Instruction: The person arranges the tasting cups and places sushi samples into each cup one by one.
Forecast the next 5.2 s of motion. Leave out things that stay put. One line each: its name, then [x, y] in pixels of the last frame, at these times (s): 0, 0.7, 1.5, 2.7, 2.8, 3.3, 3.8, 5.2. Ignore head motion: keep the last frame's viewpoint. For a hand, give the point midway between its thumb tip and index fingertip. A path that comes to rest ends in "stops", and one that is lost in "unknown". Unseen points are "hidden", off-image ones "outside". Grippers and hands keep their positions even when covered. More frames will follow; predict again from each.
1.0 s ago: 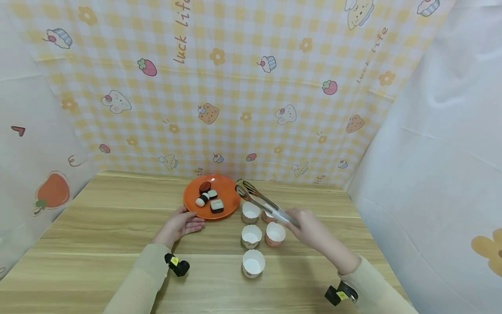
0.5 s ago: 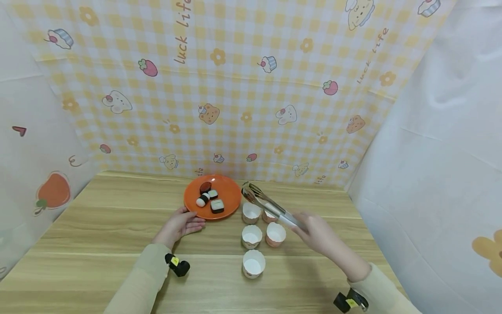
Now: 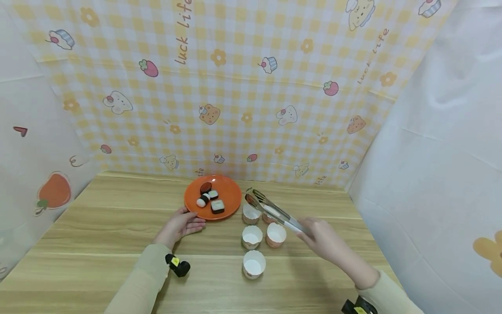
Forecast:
metal tongs: [278, 214] [282, 218] [279, 220] [280, 220] [280, 220] [279, 218] [272, 214] [250, 212]
dark sushi with yellow-green topping: [251, 194] [253, 200] [251, 205] [249, 210] stops
right hand: [294, 230] [298, 236] [295, 237] [296, 234] [296, 234] [294, 232] [286, 228] [263, 227]

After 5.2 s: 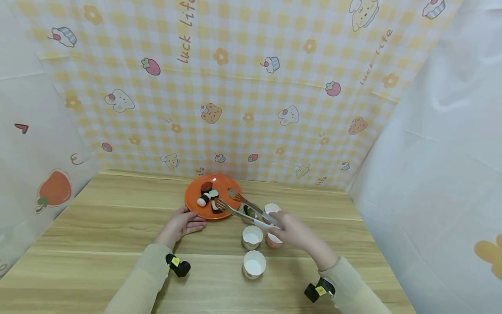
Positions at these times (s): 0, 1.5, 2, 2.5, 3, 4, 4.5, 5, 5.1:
metal tongs: [251, 212] [243, 215] [241, 215] [242, 216] [242, 216] [244, 214] [245, 214] stops
square sushi with pale top: [217, 206] [217, 206] [217, 206] [219, 204] [219, 205] [220, 202] [222, 200] stops
right hand: [264, 227] [253, 227] [252, 229] [252, 230] [251, 230] [254, 226] [257, 228] [259, 226] [260, 226]

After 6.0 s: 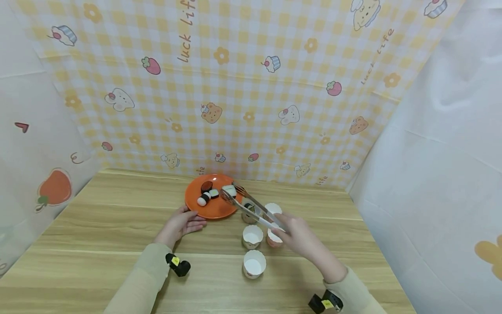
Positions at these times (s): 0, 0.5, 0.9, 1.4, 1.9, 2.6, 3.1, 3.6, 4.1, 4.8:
metal tongs: [257, 210] [264, 210] [270, 210] [279, 213] [287, 215] [296, 220] [300, 223] stops
square sushi with pale top: [229, 191] [236, 189] [242, 190] [251, 191] [260, 193] [269, 199] [273, 201] [274, 205] stops
right hand: [269, 226] [278, 225] [283, 227] [292, 228] [300, 230] [309, 235] [313, 238] [315, 241] stops

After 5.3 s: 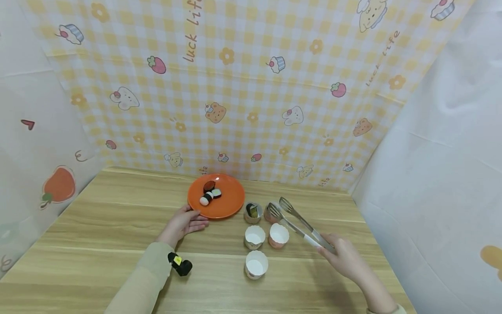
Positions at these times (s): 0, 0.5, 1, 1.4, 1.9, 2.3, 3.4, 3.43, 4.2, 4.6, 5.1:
metal tongs: [303, 226] [303, 225] [300, 221] [295, 218] [288, 215] [284, 211] [265, 204] [264, 204] [250, 207] [246, 207] [242, 207]
right hand: [317, 244] [317, 243] [314, 240] [308, 237] [302, 233] [297, 228] [278, 219] [278, 219] [265, 219] [260, 218] [256, 217]

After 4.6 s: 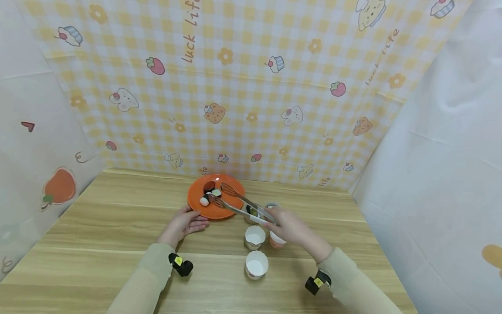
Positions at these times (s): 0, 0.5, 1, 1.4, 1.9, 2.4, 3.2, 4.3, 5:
metal tongs: [246, 208] [242, 207] [239, 207] stops
right hand: [260, 218] [256, 217] [253, 217] [251, 218] [248, 217] [245, 217] [243, 219] [244, 224] [247, 223]

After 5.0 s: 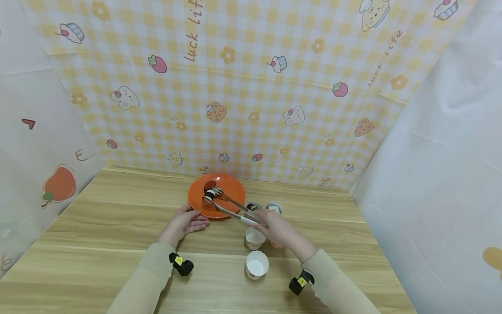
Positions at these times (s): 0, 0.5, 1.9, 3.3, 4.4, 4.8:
metal tongs: [236, 208] [240, 209] [253, 212] [270, 221] [286, 236] [290, 239]
pink-white nigiri with seaweed band: [209, 195] [211, 194] [221, 194] [237, 202] [251, 217] [254, 222]
right hand: [248, 222] [253, 219] [270, 225] [289, 235] [310, 249] [313, 252]

